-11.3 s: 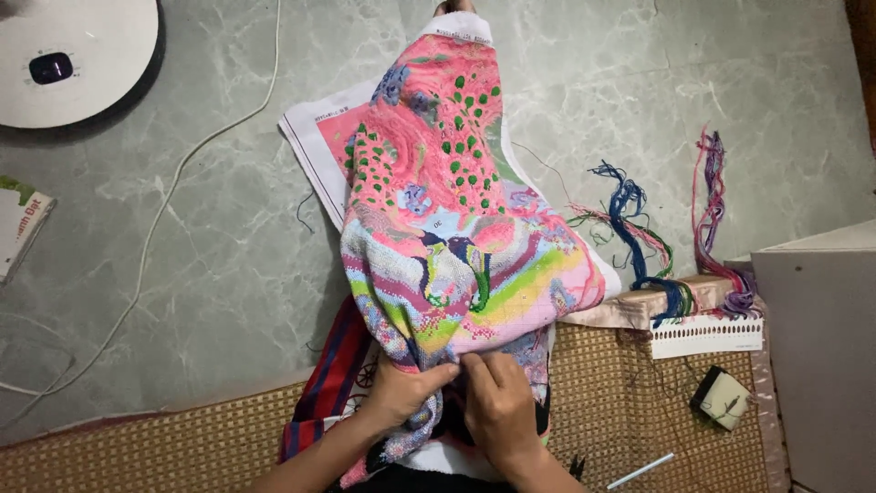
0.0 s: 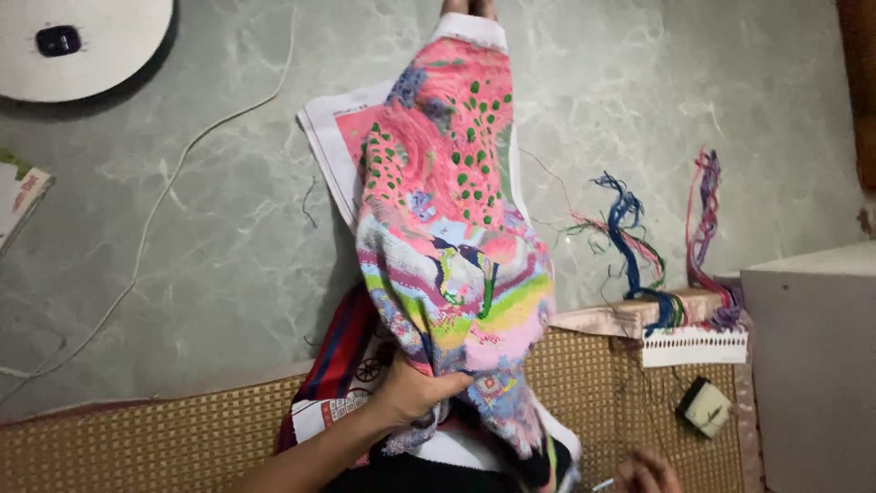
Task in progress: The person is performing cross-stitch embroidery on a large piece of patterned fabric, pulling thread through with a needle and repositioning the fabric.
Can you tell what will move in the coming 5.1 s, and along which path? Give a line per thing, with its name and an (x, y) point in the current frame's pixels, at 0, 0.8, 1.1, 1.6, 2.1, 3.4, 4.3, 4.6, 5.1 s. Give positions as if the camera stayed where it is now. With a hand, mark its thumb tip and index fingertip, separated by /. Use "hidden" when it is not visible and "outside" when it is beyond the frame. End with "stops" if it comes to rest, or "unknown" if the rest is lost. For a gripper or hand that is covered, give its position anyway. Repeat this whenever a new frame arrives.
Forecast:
colorful cross-stitch fabric: (452, 249) (402, 226) (405, 234) (381, 239) (394, 242) (450, 245) stops
needle with dark thread: hidden hidden (576, 380) (570, 366) hidden (591, 378) (483, 351) (470, 347) hidden
left hand: (464, 382)/(464, 344) (383, 342)/(375, 294) (361, 333)/(351, 280) (337, 313)/(331, 285) (351, 316)/(345, 315) (592, 402)/(597, 379) (485, 365)/(495, 370) (463, 368)/(474, 367) (450, 444)/(450, 437)
right hand: (634, 458)/(635, 446) (597, 407)/(600, 400) (586, 392)/(590, 383) (578, 381)/(578, 373) (550, 380)/(551, 350) (598, 390)/(593, 384) (517, 369)/(515, 360) (521, 374)/(517, 376) (511, 364)/(513, 374)

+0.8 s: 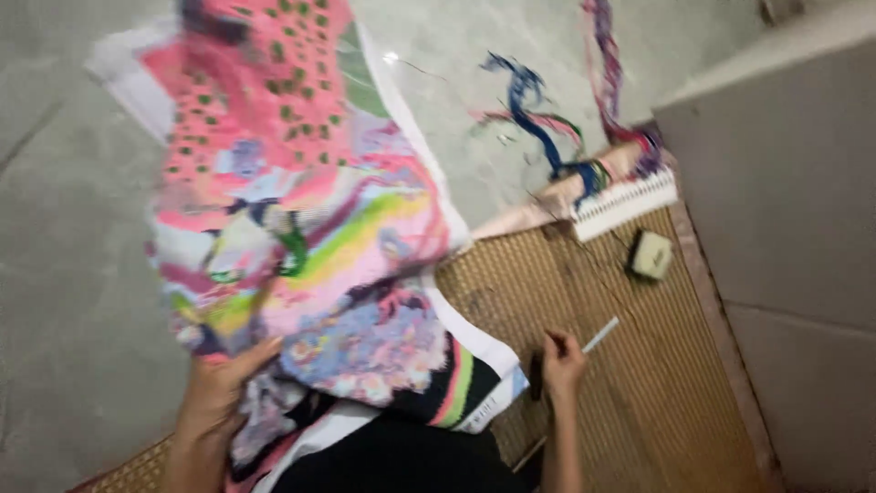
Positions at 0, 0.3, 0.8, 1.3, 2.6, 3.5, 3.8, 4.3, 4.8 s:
colorful cross-stitch fabric: (281, 219) (295, 226) (282, 235) (304, 234) (327, 227) stops
needle with dark thread: hidden (522, 319) (509, 308) hidden (502, 324) (396, 327) (371, 330) hidden hidden
left hand: (276, 352)/(259, 303) (257, 347)/(234, 294) (244, 330)/(232, 302) (267, 327)/(266, 325) (506, 349)/(510, 324) (383, 347)/(400, 346) (366, 355)/(383, 348) (384, 429)/(386, 420) (358, 427)/(364, 395)
right hand: (547, 339)/(549, 331) (533, 328)/(536, 318) (520, 320)/(519, 313) (490, 329)/(485, 299) (511, 334)/(506, 330) (445, 331)/(443, 322) (449, 335)/(445, 338) (434, 329)/(441, 338) (453, 347)/(453, 342)

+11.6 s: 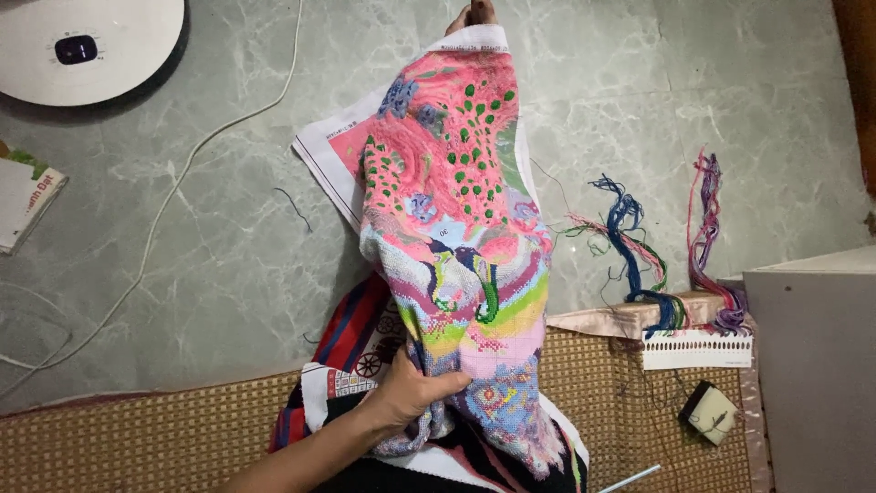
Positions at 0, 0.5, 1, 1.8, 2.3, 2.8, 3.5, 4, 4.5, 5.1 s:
needle with dark thread: hidden hidden (610, 440) (536, 362) (537, 368) (539, 377) (497, 347) (491, 359) stops
left hand: (461, 380)/(466, 346) (468, 384)/(465, 349) (471, 385)/(457, 354) (467, 392)/(464, 356) (465, 389)/(461, 356) (460, 380)/(454, 350) (466, 391)/(450, 360) stops

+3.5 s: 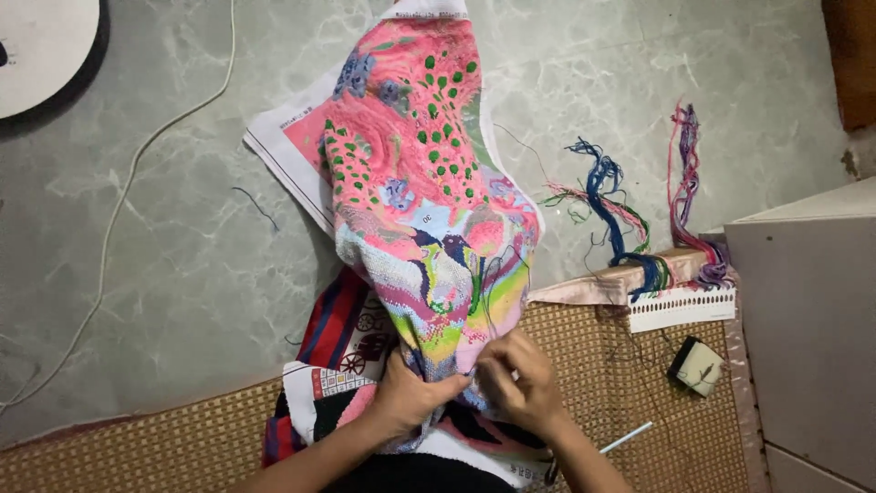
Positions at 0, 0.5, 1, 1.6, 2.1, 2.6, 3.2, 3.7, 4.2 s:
left hand: (462, 381)/(443, 351) (459, 382)/(446, 353) (457, 380)/(448, 354) (456, 380)/(450, 354) (458, 376)/(450, 357) (461, 368)/(462, 342) (464, 361)/(470, 353) stops
right hand: (484, 361)/(480, 365) (484, 389)/(478, 375) (485, 392)/(475, 372) (480, 387)/(471, 365) (477, 383)/(477, 368) (476, 380)/(478, 364) (477, 375)/(480, 366) (474, 380)/(475, 368) (476, 383)/(477, 369)

